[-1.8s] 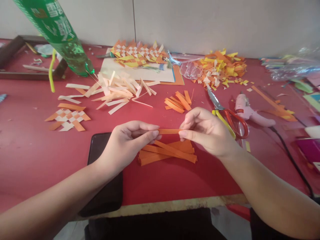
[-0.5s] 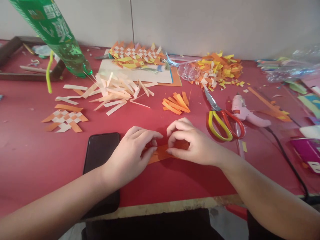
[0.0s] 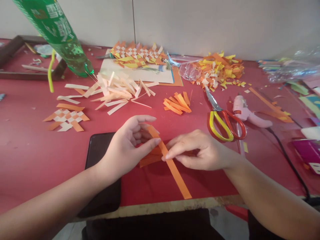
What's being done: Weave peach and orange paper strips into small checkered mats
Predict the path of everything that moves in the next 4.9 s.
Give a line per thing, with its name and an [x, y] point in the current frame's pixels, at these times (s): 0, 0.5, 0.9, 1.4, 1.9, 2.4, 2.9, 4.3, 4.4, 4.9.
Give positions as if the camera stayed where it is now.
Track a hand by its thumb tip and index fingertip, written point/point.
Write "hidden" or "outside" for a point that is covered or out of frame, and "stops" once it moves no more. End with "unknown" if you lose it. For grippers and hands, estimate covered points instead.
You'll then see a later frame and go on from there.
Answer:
orange paper strip: [170, 162] [165, 137] [164, 137] [165, 136] [166, 135] [167, 136] [169, 133] [172, 117] stops
orange paper strip: hidden hidden hidden hidden hidden hidden hidden [166, 148] [166, 147] [177, 161]
left hand: [160, 139]/[154, 123] [157, 135]/[157, 126] [160, 136]/[159, 124] [160, 134]/[156, 130] [164, 140]/[157, 137] [161, 134]/[159, 139] [161, 133]/[158, 139] [161, 147]/[163, 141] [161, 143]/[161, 139] [160, 134]/[153, 126]
right hand: [176, 158]/[167, 162] [172, 144]/[178, 137] [172, 145]/[175, 135] [175, 139]/[179, 131] [177, 135]/[181, 126] [176, 135]/[181, 126] [180, 133]/[184, 125] [167, 152]/[167, 152] [168, 149]/[166, 150] [175, 160]/[171, 160]

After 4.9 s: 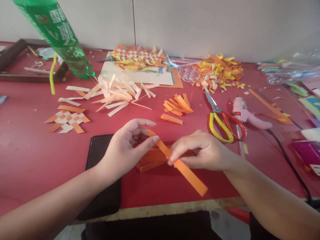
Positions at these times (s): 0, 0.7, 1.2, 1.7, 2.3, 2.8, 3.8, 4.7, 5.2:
orange paper strip: [177, 163] [167, 144] [165, 134] [166, 134] [167, 132] [182, 110] [184, 104] stops
left hand: [160, 136]/[153, 127] [166, 145]/[160, 134] [159, 134]/[157, 137] [158, 133]/[155, 134] [157, 130]/[155, 133] [154, 127]/[151, 124] [163, 143]/[158, 131] [162, 138]/[161, 133] [165, 144]/[162, 136]
right hand: [175, 162]/[171, 162] [167, 152]/[178, 144] [173, 140]/[175, 132] [174, 134]/[176, 136] [176, 133]/[177, 136] [185, 116]/[191, 116] [170, 150]/[171, 151] [174, 141]/[182, 146] [174, 137]/[180, 136]

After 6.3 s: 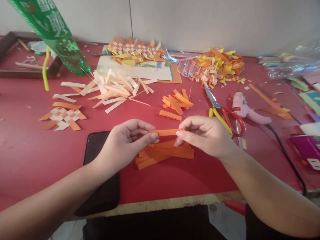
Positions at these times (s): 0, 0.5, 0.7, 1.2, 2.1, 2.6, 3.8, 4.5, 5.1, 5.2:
orange paper strip: [167, 133] [167, 132] [166, 128] [175, 106] stops
orange paper strip: hidden hidden hidden hidden [167, 149] [175, 161] [167, 139] [166, 134] stops
left hand: [160, 133]/[153, 132] [160, 130]/[151, 134] [158, 129]/[149, 130] [158, 131]/[154, 131] [160, 134]/[155, 136] [163, 139]/[156, 133] [160, 137]/[160, 130] [161, 136]/[157, 129] [160, 133]/[156, 127] [160, 133]/[156, 127]
right hand: [175, 133]/[180, 136] [177, 130]/[180, 135] [176, 124]/[181, 129] [170, 140]/[174, 136] [173, 150]/[163, 144] [176, 159]/[169, 162] [171, 141]/[180, 135] [176, 133]/[181, 131] [175, 134]/[181, 129] [175, 134]/[181, 127]

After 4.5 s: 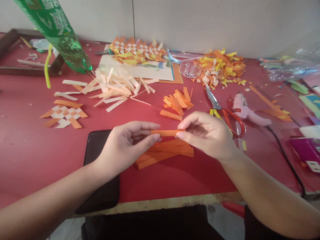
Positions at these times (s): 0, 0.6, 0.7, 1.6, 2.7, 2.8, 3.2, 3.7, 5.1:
orange paper strip: [167, 133] [168, 132] [168, 132] [168, 129] [176, 103] hidden hidden hidden hidden
orange paper strip: hidden hidden hidden hidden hidden [165, 144] [166, 141] [168, 143] [168, 130]
left hand: [162, 135]/[158, 128] [161, 133]/[157, 127] [161, 133]/[157, 126] [160, 131]/[155, 127] [161, 140]/[157, 127] [164, 145]/[159, 131] [159, 136]/[155, 128] [159, 132]/[151, 120] [156, 127]/[148, 120]
right hand: [177, 133]/[182, 131] [176, 133]/[182, 129] [176, 134]/[182, 126] [178, 125]/[185, 125] [167, 150]/[172, 150] [169, 149]/[172, 150] [173, 143]/[165, 139] [175, 148]/[181, 155] [177, 136]/[179, 124]

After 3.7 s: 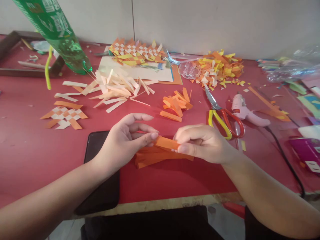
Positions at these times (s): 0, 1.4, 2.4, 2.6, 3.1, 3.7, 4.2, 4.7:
orange paper strip: [167, 143] [167, 130] [167, 129] [166, 129] [167, 129] [166, 129] [195, 99] [190, 101]
left hand: [158, 132]/[150, 121] [156, 128]/[148, 121] [157, 131]/[148, 122] [156, 132]/[152, 124] [156, 129]/[152, 126] [155, 128]/[151, 126] [155, 147]/[160, 135] [155, 144]/[163, 140]
right hand: [175, 149]/[180, 155] [177, 137]/[179, 124] [177, 131]/[184, 126] [179, 129]/[183, 125] [178, 129]/[184, 128] [175, 128]/[179, 127] [186, 118]/[188, 118] [168, 148]/[172, 147]

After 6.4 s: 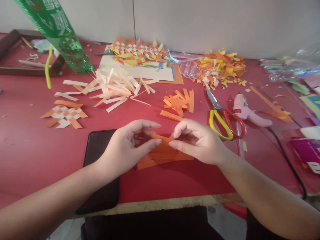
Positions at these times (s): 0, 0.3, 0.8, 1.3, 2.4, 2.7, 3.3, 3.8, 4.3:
orange paper strip: [164, 139] [165, 140] [166, 140] [169, 133] [168, 131] [183, 102] [188, 100] stops
orange paper strip: hidden hidden hidden hidden hidden hidden [164, 149] [165, 142] [166, 145]
left hand: [162, 139]/[159, 129] [162, 139]/[159, 135] [162, 139]/[157, 137] [158, 131]/[153, 131] [157, 132]/[151, 134] [159, 139]/[156, 126] [161, 155]/[164, 143] [160, 140]/[161, 140] [157, 131]/[154, 128]
right hand: [170, 144]/[177, 140] [171, 142]/[178, 140] [172, 142]/[179, 140] [175, 137]/[178, 125] [176, 131]/[180, 135] [194, 110]/[194, 114] [165, 157]/[171, 152] [171, 143]/[166, 146] [175, 158]/[175, 158]

